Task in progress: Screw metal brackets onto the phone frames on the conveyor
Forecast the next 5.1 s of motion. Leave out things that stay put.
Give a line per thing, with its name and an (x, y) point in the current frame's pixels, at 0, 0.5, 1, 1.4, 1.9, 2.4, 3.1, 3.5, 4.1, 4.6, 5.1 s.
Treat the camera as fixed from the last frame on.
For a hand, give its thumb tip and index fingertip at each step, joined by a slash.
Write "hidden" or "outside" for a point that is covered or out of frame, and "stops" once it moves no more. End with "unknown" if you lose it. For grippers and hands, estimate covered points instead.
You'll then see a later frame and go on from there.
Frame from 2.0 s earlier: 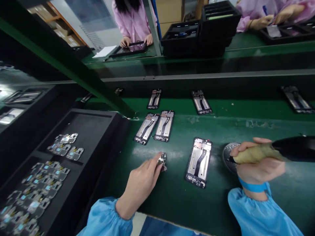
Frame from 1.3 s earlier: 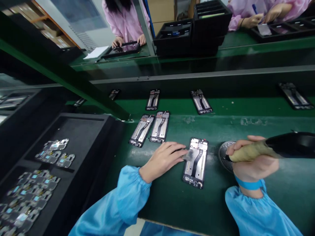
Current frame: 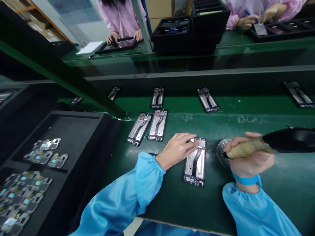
small metal bracket board: (198, 143) (203, 154) (202, 154) (203, 155) (203, 156) stops
black and silver phone frame: (195, 162) (198, 174) (199, 173) (199, 175) stops
left hand: (196, 149)/(198, 144) (203, 151)/(203, 150) (203, 156)/(203, 150) (198, 157)/(200, 154) (197, 162)/(200, 157) (202, 152)/(200, 151) (200, 151)/(200, 152) (202, 153)/(200, 152) (197, 150)/(201, 151) (200, 151)/(198, 153) (200, 149)/(197, 153)

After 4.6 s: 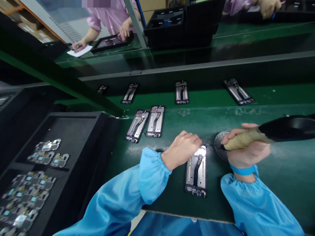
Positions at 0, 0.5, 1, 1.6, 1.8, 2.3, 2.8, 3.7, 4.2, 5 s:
electric screwdriver with taped grip: (261, 132) (262, 132) (262, 132) (262, 132) (262, 132) (261, 132) (262, 133) (255, 134) (251, 134) (260, 134)
black and silver phone frame: (182, 92) (182, 92) (182, 92) (182, 92) (182, 92) (182, 92) (182, 92) (182, 92) (182, 92) (213, 88)
left hand: (198, 145)/(196, 146) (198, 143)/(196, 146) (198, 144)/(197, 146) (198, 144)/(197, 146) (196, 143)/(196, 144) (193, 156)/(194, 148) (194, 154)/(196, 148) (201, 156)/(204, 152) (203, 157)/(204, 153) (227, 102)/(230, 97)

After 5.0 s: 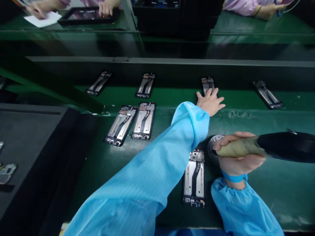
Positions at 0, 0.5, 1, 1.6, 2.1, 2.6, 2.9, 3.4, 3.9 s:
electric screwdriver with taped grip: (259, 146) (258, 145) (250, 154) (221, 153) (273, 145) (270, 145) (271, 162) (229, 151) (283, 152)
small metal bracket board: (197, 156) (197, 156) (197, 156) (197, 156) (195, 149) (196, 148) (196, 148) (196, 148) (192, 121)
black and silver phone frame: (194, 178) (194, 178) (194, 178) (194, 178) (195, 171) (196, 170) (196, 170) (196, 170) (192, 138)
black and silver phone frame: (209, 88) (181, 110) (160, 127) (156, 126) stops
left hand: (220, 104)/(223, 99) (182, 120)/(190, 113) (173, 142)/(175, 129) (177, 147)/(181, 136) (192, 154)/(194, 145) (184, 157)/(188, 151) (184, 156)/(188, 152) (185, 157)/(189, 152) (194, 161)/(196, 155)
right hand: (261, 155)/(237, 135) (260, 158)/(235, 136) (261, 169)/(228, 138) (218, 166)/(204, 142) (278, 157)/(245, 134) (275, 156)/(243, 135) (287, 179)/(251, 139) (231, 153)/(209, 140) (291, 167)/(253, 136)

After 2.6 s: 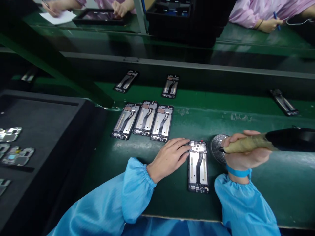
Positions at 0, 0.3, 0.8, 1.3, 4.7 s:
electric screwdriver with taped grip: (268, 142) (269, 155) (232, 145) (279, 147) hidden
small metal bracket board: (198, 146) (198, 146) (198, 146) (195, 121) hidden
black and silver phone frame: (198, 166) (198, 166) (198, 166) (196, 136) (258, 96)
left hand: (188, 153)/(191, 148) (187, 153)/(191, 149) (188, 153)/(192, 149) (196, 158)/(199, 153) (39, 157)/(36, 149)
right hand: (273, 150)/(244, 133) (282, 168)/(252, 136) (234, 148)/(213, 136) (285, 159)/(253, 134) unknown

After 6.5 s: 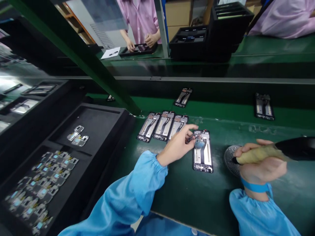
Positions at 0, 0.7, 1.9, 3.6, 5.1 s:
electric screwdriver with taped grip: (274, 151) (276, 151) (296, 162) (257, 157) hidden
black and silver phone frame: (202, 152) (202, 152) (210, 184) (208, 178) (208, 178)
small metal bracket board: (198, 142) (203, 136) (213, 163) (209, 158) (209, 158)
left hand: (194, 141)/(198, 132) (199, 133)/(202, 133) (210, 168)/(211, 165) (201, 165)/(204, 162) (201, 164)/(205, 161)
right hand: (282, 160)/(257, 143) (280, 161)/(256, 143) (293, 168)/(266, 146) (268, 167)/(238, 146) unknown

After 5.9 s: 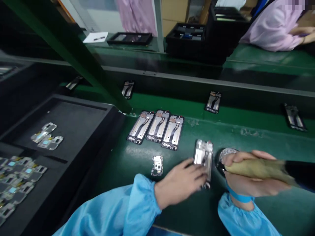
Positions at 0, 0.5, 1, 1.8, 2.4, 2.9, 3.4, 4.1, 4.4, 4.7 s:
electric screwdriver with taped grip: (282, 171) (298, 171) (277, 159) (268, 158) stops
black and silver phone frame: (203, 163) (279, 113) stops
black and silver phone frame: (214, 102) (219, 101) (206, 130) (201, 163) (201, 163) (201, 163) (201, 163) (199, 166) (200, 166) (201, 174)
small metal bracket board: (204, 146) (275, 105) stops
small metal bracket board: (157, 165) (157, 165) (157, 165) (167, 170) (161, 167) (171, 166) (200, 154) (210, 149) (210, 149) (209, 155)
left hand: (200, 186)/(207, 177) (226, 116)/(230, 114) (208, 145)/(210, 138) (160, 173)/(165, 166) (164, 166)/(165, 168) (166, 163)/(170, 155) (189, 156)/(194, 152) (198, 149)/(206, 148) (199, 149)/(206, 148) (201, 159)/(205, 155)
right hand: (273, 177)/(249, 151) (304, 181)/(269, 153) (288, 171)/(255, 150) (277, 168)/(249, 149) (277, 167)/(249, 149) (274, 167)/(250, 149) (273, 166)/(249, 148) (273, 165)/(249, 148) (275, 166)/(249, 148) (271, 165)/(248, 149)

